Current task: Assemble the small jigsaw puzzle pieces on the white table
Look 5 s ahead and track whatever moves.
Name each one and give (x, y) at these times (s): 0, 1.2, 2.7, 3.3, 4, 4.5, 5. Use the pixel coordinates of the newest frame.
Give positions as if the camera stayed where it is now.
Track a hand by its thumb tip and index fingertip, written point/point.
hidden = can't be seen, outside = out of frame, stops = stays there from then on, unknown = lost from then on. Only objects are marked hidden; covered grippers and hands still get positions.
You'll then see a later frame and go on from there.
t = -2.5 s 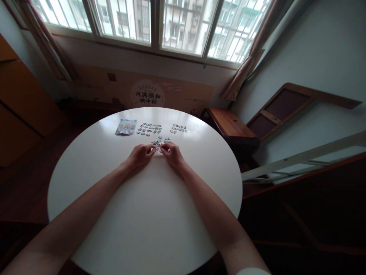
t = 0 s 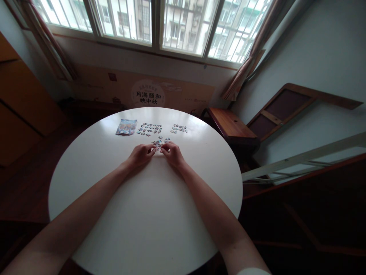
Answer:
small jigsaw piece: (160, 147) (160, 146) (160, 147) (160, 146) (161, 146) (178, 142) (177, 142)
right hand: (162, 149)/(161, 150) (162, 149)/(161, 150) (162, 149)/(161, 150) (162, 149)/(161, 150) (163, 148)/(161, 149) (180, 142)/(180, 145) (179, 144)/(178, 145)

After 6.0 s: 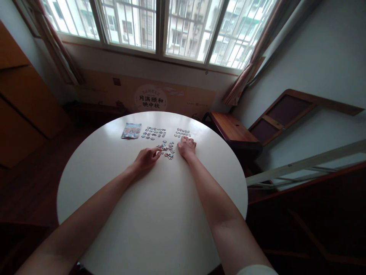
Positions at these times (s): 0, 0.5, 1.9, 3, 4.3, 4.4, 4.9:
right hand: (179, 143)/(181, 138) (180, 143)/(182, 136) (177, 153)/(171, 152) (176, 152)/(175, 152) (168, 151)/(167, 151) (170, 151)/(169, 151) (168, 154)/(167, 154)

